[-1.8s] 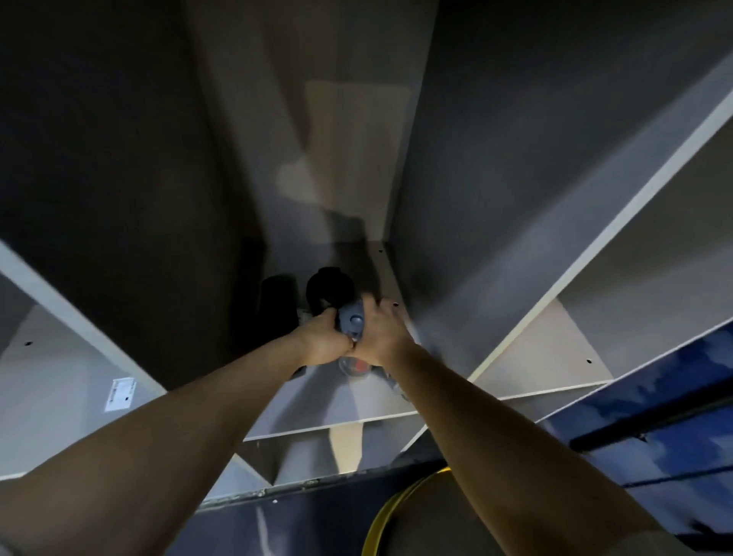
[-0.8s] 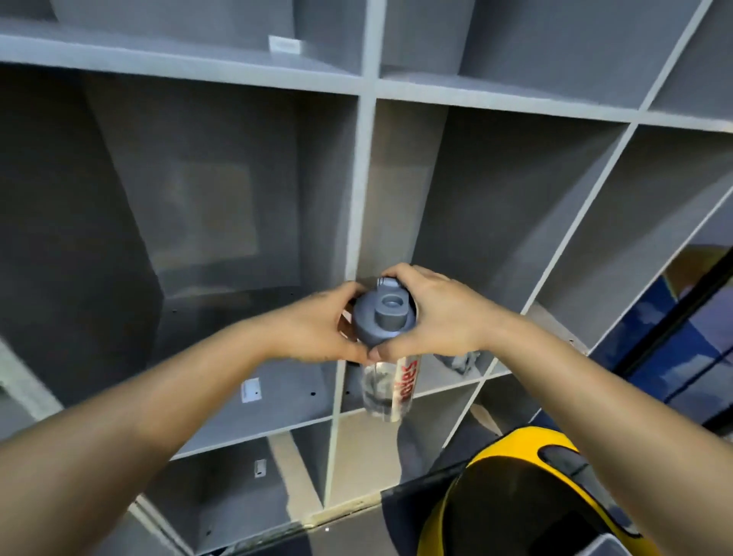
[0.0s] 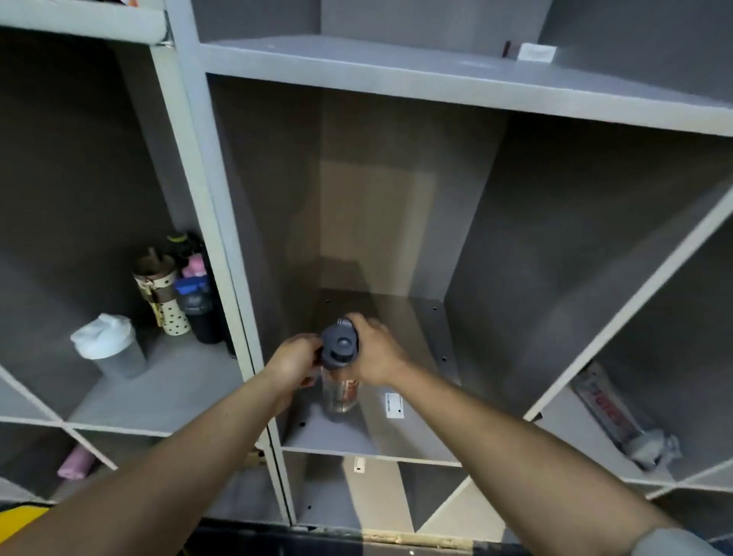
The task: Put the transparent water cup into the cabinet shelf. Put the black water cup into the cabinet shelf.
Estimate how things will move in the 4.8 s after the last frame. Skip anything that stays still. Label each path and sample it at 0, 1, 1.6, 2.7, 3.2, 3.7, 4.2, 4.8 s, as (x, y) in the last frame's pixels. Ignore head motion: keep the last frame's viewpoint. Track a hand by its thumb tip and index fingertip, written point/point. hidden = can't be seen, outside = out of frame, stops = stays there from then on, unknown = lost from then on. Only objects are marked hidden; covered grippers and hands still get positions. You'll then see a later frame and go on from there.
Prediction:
clear shaker cup with gray lid and red lettering: (340, 366) (328, 380) (322, 383) stops
black shaker cup: (583, 353) (583, 353) (583, 353) (583, 353) (579, 362) (591, 350) (706, 367) (485, 403)
left hand: (319, 346)/(334, 345) (313, 351)/(325, 360) (326, 347)/(315, 342) (672, 409)/(667, 399) (588, 350)/(580, 352) (602, 316)/(597, 333) (660, 325)/(671, 336) (426, 365)/(432, 380)
right hand: (326, 375)/(343, 326) (326, 393)/(335, 346) (338, 389)/(355, 331) (690, 414)/(688, 419) (593, 376)/(584, 344) (590, 371)/(596, 334) outside/(725, 310) (502, 447)/(506, 335)

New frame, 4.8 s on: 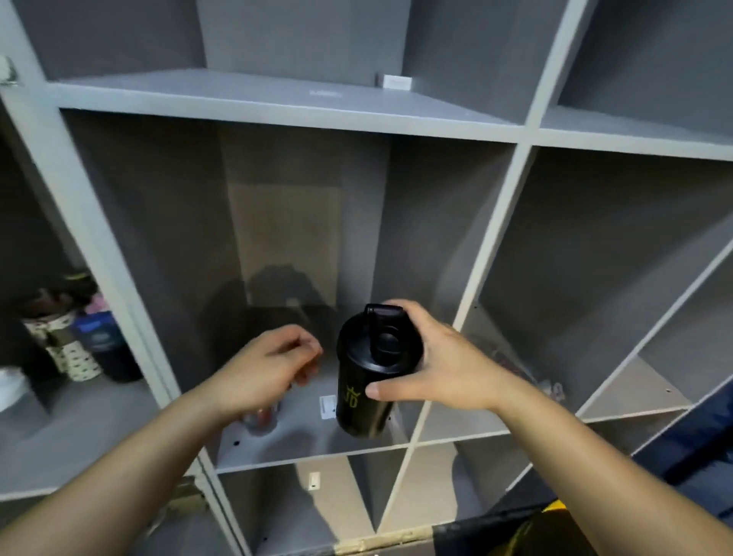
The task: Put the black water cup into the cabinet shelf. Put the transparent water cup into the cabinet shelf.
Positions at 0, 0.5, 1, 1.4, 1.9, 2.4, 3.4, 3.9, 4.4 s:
black shaker cup: (373, 370) (322, 374) (318, 382) (317, 384) (321, 387) (322, 402) stops
clear shaker cup with gray lid and red lettering: (530, 376) (530, 376) (530, 376) (530, 376) (530, 376) (530, 376) (532, 378) (513, 374) (522, 365)
left hand: (316, 345)/(324, 358) (278, 357)/(288, 355) (297, 359)/(304, 360) (295, 364)/(304, 370) (306, 359)/(310, 370) (362, 345)/(362, 358) (550, 374)/(545, 370) (532, 380)/(532, 392) (547, 387)/(529, 345)
right hand: (372, 395)/(375, 307) (312, 392)/(321, 340) (314, 400)/(322, 354) (312, 401)/(321, 354) (314, 407)/(324, 356) (374, 349)/(378, 355) (555, 389)/(555, 370) (526, 400)/(533, 359) (544, 342)/(534, 361)

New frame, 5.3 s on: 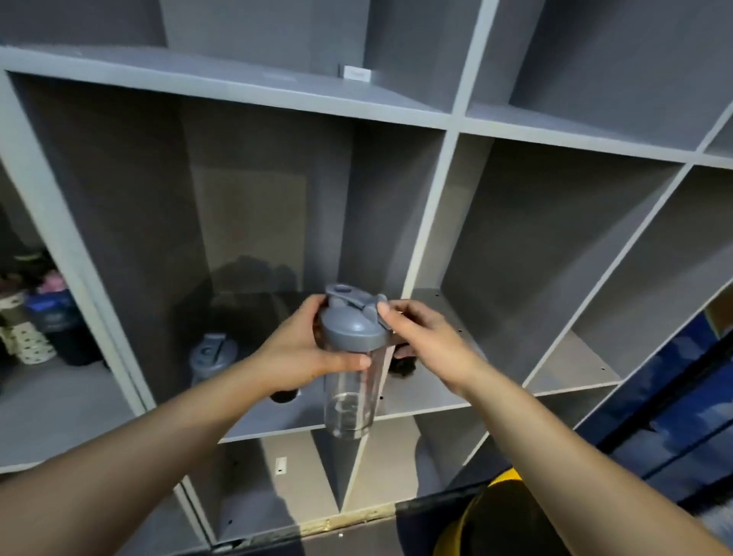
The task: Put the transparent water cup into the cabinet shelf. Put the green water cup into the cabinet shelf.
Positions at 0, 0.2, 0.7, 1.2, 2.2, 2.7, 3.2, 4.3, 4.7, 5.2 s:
black shaker cup: (284, 393) (284, 389) (285, 378) (286, 366) stops
clear shaker cup with gray lid and red lettering: (353, 360) (299, 352) (305, 339) (325, 351) (328, 362) (334, 362) stops
green shaker cup with black lid: (402, 362) (402, 362) (402, 362) (402, 362) (402, 362) (402, 362) (402, 362) (405, 338) (457, 330) (488, 359)
left hand: (368, 367)/(348, 302) (328, 356)/(287, 301) (322, 350)/(281, 305) (283, 352)/(279, 337) (282, 362)/(277, 349) (298, 358)/(301, 347) (435, 385)/(433, 380) (406, 333)/(412, 342) (456, 301)/(455, 314) (498, 370)/(468, 320)
right hand: (378, 307)/(376, 315) (319, 290)/(327, 304) (279, 327)/(309, 294) (335, 360)/(325, 322) (340, 363)/(326, 327) (321, 346)/(316, 327) (441, 369)/(446, 376) (418, 370)/(407, 333) (457, 344)/(456, 311) (519, 354)/(474, 304)

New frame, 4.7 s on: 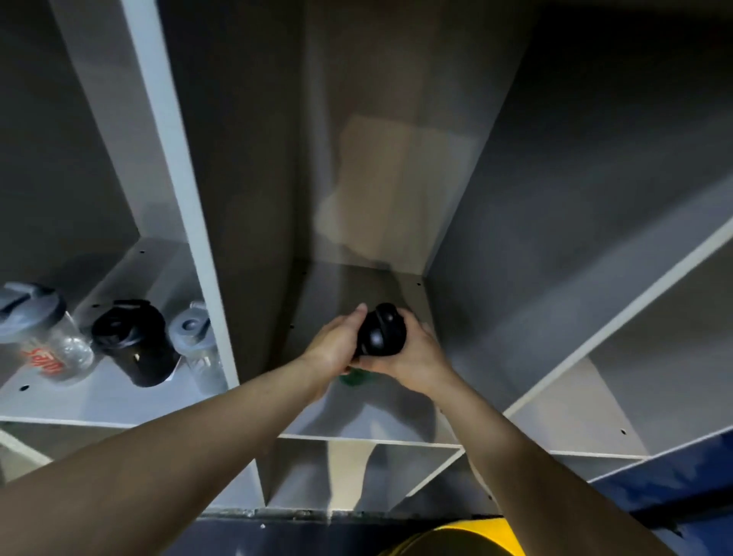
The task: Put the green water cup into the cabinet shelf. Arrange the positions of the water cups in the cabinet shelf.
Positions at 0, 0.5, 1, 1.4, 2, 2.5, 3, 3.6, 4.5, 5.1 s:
green shaker cup with black lid: (372, 342) (261, 445) outside outside (158, 246) (170, 276) (153, 272) (163, 272) stops
left hand: (365, 300)/(371, 318) (149, 525)/(243, 352) outside outside (18, 235)/(24, 226) (27, 264)/(35, 256) outside/(13, 254) outside/(7, 303) outside/(1, 301) outside/(13, 304)
right hand: (352, 367)/(385, 314) (261, 477)/(242, 322) outside outside (95, 241)/(140, 186) (121, 276)/(163, 226) (88, 226)/(119, 202) (47, 328)/(63, 310) (38, 324)/(35, 311) (19, 318)/(26, 308)

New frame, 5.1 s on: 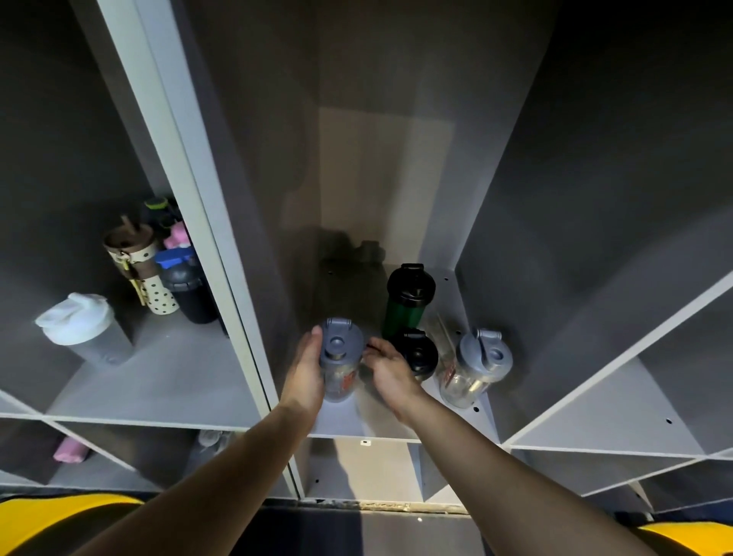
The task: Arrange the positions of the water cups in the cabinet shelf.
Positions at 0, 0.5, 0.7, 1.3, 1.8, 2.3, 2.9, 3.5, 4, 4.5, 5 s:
black shaker cup: (416, 355) (407, 368) stops
left hand: (324, 328)/(334, 340) (381, 346)/(387, 319) (390, 354)/(399, 347) (380, 335)/(388, 349) (382, 342)/(392, 345) (383, 345)/(390, 346) (432, 349)/(436, 326) (466, 329)/(477, 341) (464, 333)/(467, 337) (408, 287)/(417, 289) (401, 261)/(408, 277)
right hand: (358, 354)/(355, 344) (425, 354)/(419, 324) (441, 375)/(437, 337) (438, 380)/(437, 357) (429, 381)/(425, 358) (433, 386)/(424, 358) (479, 354)/(468, 320) (513, 352)/(509, 349) (511, 353)/(511, 346) (468, 302)/(467, 289) (436, 274)/(424, 286)

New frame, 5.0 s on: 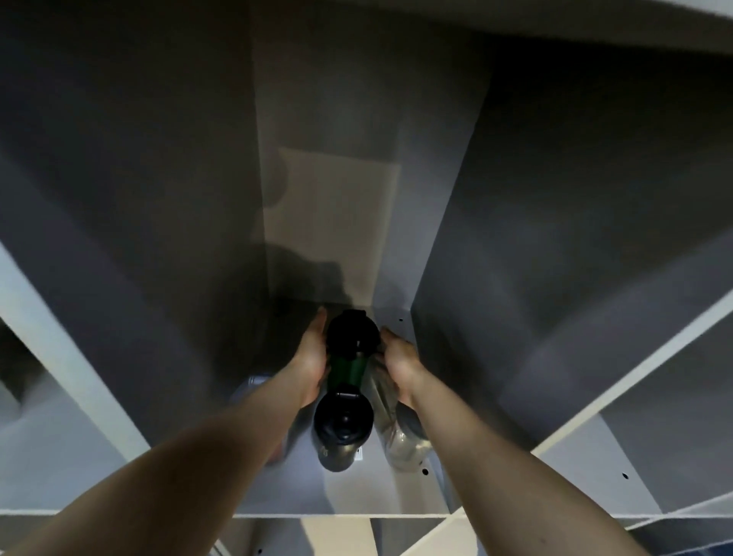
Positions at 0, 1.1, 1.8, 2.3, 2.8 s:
left hand: (332, 312)/(344, 328) (322, 308)/(337, 325) (326, 309)/(341, 324) (318, 305)/(315, 313) (333, 372)/(354, 381)
right hand: (376, 324)/(366, 335) (372, 332)/(359, 341) (371, 333)/(361, 338) (391, 327)/(375, 323) (465, 378)/(439, 388)

